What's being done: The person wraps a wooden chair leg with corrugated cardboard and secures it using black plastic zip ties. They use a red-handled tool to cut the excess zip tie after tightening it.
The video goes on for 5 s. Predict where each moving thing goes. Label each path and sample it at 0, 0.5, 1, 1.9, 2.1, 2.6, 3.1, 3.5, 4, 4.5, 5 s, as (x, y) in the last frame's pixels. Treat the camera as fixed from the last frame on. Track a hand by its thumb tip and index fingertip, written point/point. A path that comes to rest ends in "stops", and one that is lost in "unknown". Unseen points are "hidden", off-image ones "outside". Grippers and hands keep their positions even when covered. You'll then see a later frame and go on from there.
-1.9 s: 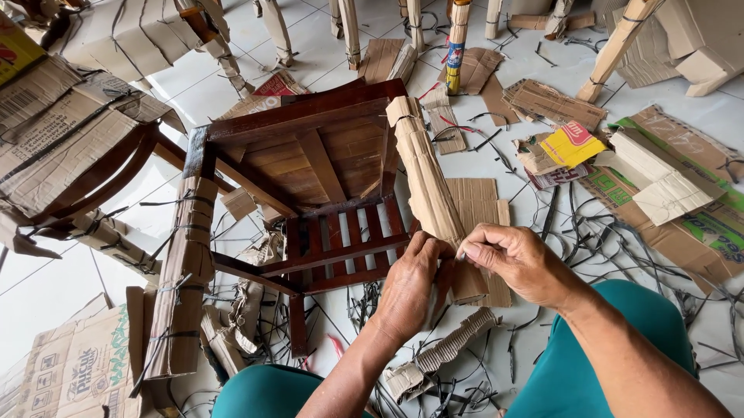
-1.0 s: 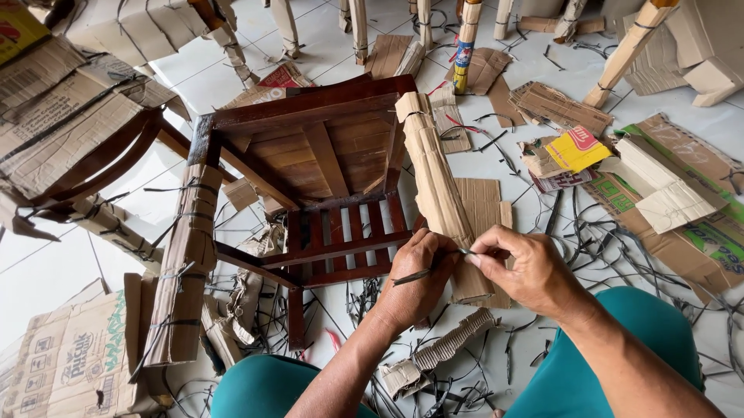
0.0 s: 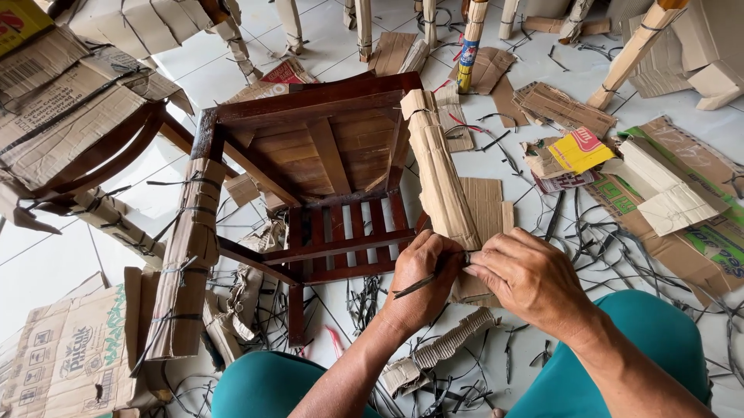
black plastic tie: (464, 257) (462, 255) (464, 252) (459, 258) (468, 259) (465, 257) (460, 259) (449, 254) (445, 252) stops
left hand: (459, 256)/(459, 254) (458, 260)/(460, 255) (456, 261)/(458, 258) (457, 276)/(467, 265) (457, 274)/(466, 263) (449, 264)/(437, 280) (441, 251)/(444, 277) (441, 249)/(453, 272) (432, 246)/(439, 258) (425, 239)/(438, 254) (438, 238)/(442, 261)
right hand: (470, 265)/(476, 267) (470, 261)/(471, 268) (474, 254)/(475, 256) (461, 253)/(462, 250) (469, 238)/(476, 248) (490, 239)/(483, 230) (479, 259)/(494, 277) (465, 238)/(464, 261) (457, 241)/(467, 268) (466, 236)/(471, 264) (455, 241)/(467, 267)

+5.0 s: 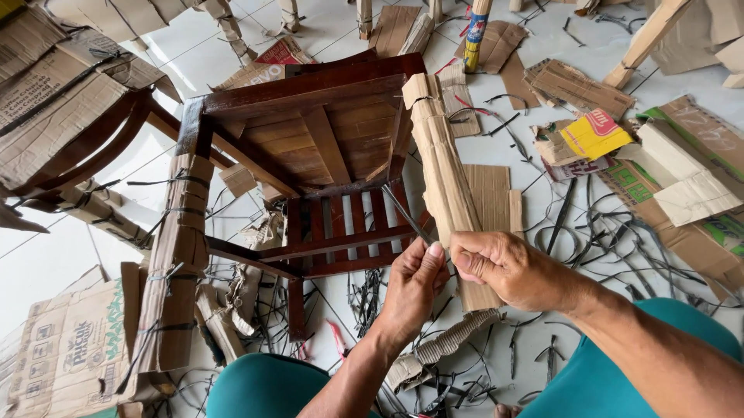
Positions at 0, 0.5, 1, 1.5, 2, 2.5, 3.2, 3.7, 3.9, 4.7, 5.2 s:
black plastic tie: (446, 252) (457, 254) (473, 258) (466, 255) (457, 258) (464, 266) (476, 264) (477, 266) (459, 279) (459, 267) (460, 270)
red utility knife: hidden hidden hidden hidden hidden hidden hidden hidden outside (421, 417) (428, 417)
left hand: (438, 242)/(442, 268) (445, 246)/(452, 262) (486, 271)/(490, 266) (462, 247)/(452, 247) (455, 276)/(427, 218) (460, 285)/(460, 260) (445, 246)/(448, 271) (446, 253)/(439, 277) (484, 278)/(473, 249) (444, 271)/(436, 291) (450, 282)/(423, 232)
right hand: (457, 247)/(469, 276) (493, 246)/(483, 270) (473, 241)/(467, 246) (481, 265)/(479, 247) (468, 261)/(458, 254) (467, 263)/(472, 270) (492, 223)/(498, 239) (519, 215)/(522, 229) (465, 281)/(468, 294) outside/(428, 404) (443, 413)/(434, 394)

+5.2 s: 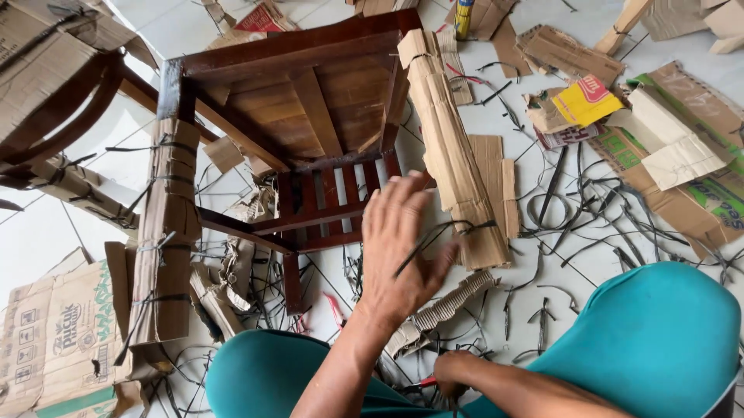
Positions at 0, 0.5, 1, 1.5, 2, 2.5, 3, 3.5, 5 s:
dark wooden chair with cardboard-wrapped legs: (308, 160) (308, 160) (308, 160) (308, 160) (308, 160) (308, 160) (308, 160) (308, 160) (325, 158)
black plastic tie: (470, 228) (478, 228) (476, 227) (475, 232) (470, 229) (472, 228) (479, 229) (459, 263) (459, 263)
red utility knife: (429, 381) (426, 322) (588, 296) (510, 254) (521, 245) (521, 264) (506, 272) (491, 311) (566, 284)
left hand: (460, 240)/(430, 191) (476, 239)/(477, 211) (468, 204)/(472, 211) (470, 212)/(464, 229) (473, 226)/(465, 243) (451, 252)/(453, 265) (449, 248)/(442, 263) (453, 252)/(464, 261) (482, 192)/(469, 191)
right hand: (444, 375)/(434, 359) (436, 319)/(446, 335) (612, 300)/(578, 292) (519, 273)/(516, 229) (529, 265)/(534, 226) (551, 300)/(530, 263) (503, 307)/(493, 257) (468, 333)/(450, 290) (526, 280)/(540, 287)

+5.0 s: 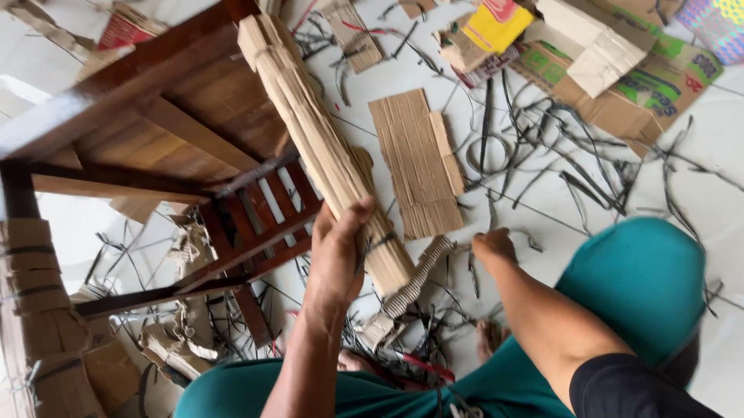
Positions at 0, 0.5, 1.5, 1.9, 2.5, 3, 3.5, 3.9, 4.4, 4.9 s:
dark wooden chair with cardboard-wrapped legs: (221, 192) (211, 197) (202, 200) stops
black plastic tie: (492, 221) (478, 220) (319, 215) (318, 205) (323, 186) (343, 186) (375, 204) (322, 220) (345, 174) (336, 156)
left hand: (369, 201)/(365, 196) (362, 246)/(356, 226) (318, 224)/(323, 251) (326, 221)/(330, 226) (279, 217)/(280, 225) (270, 226)/(270, 236) (257, 232)/(258, 238) (300, 220)/(312, 228) (305, 195)/(308, 179) (283, 174)/(310, 174)
right hand: (481, 238)/(497, 239) (484, 230)/(477, 237) (333, 218)/(333, 220) (330, 212)/(325, 206) (394, 131)/(390, 125) (395, 123)/(402, 139) (424, 120)/(420, 125) (344, 234)/(340, 233) (355, 164)/(358, 148) (340, 152)/(329, 163)

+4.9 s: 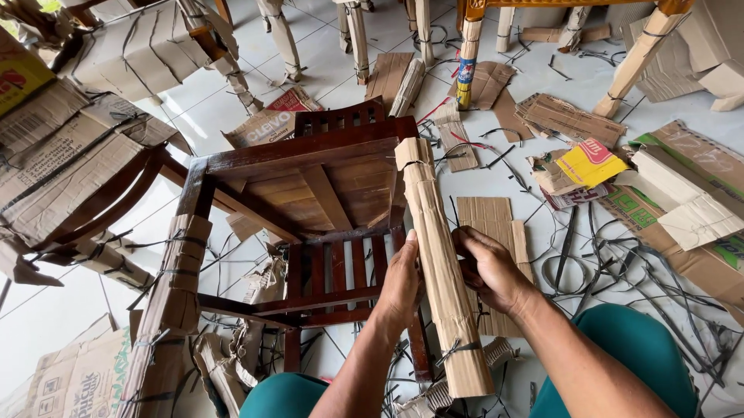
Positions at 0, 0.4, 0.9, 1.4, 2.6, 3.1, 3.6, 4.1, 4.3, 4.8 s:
black plastic tie: (453, 230) (465, 217) (461, 226) (456, 235) (446, 204) (429, 221) (428, 207) (435, 222) (434, 219) (440, 207)
left hand: (412, 231)/(422, 238) (414, 230)/(430, 233) (417, 238)/(419, 240) (410, 216)/(419, 218) (442, 217)/(442, 209) (442, 235)/(439, 238) (449, 213)/(447, 230) (438, 213)/(433, 218) (428, 222)/(433, 220) (434, 219)/(441, 211)
right hand: (459, 227)/(446, 234) (474, 229)/(463, 242) (471, 232)/(446, 250) (465, 230)/(467, 238) (447, 200)/(447, 217) (437, 212)/(431, 215) (459, 187)/(442, 179) (443, 228)/(444, 247) (445, 226)/(449, 240) (438, 209)/(416, 195)

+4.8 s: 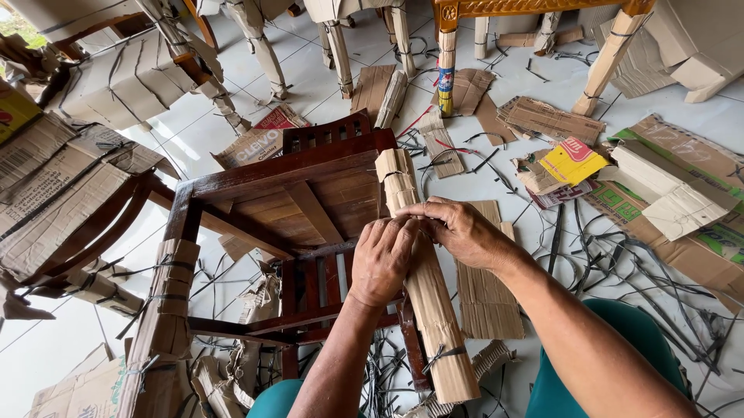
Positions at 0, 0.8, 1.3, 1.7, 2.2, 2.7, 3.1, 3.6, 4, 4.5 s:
black plastic tie: (416, 218) (414, 222) (414, 222) (412, 222) (415, 226) (412, 230) (404, 235) (403, 231) (411, 235) (409, 226)
left hand: (410, 230)/(417, 222) (408, 227)/(411, 230) (409, 228)/(411, 230) (410, 229)/(411, 233) (401, 232)/(394, 239) (387, 215)/(397, 235) (373, 211)/(380, 226) (391, 208)/(395, 231) (399, 215)/(401, 235) (417, 232)/(410, 236)
right hand: (414, 220)/(393, 208) (416, 218)/(407, 217) (426, 216)/(404, 206) (416, 215)/(406, 195) (434, 205)/(439, 222) (436, 199)/(441, 231) (421, 198)/(432, 232) (407, 204)/(425, 233) (425, 196)/(436, 225) (415, 206)/(403, 221)

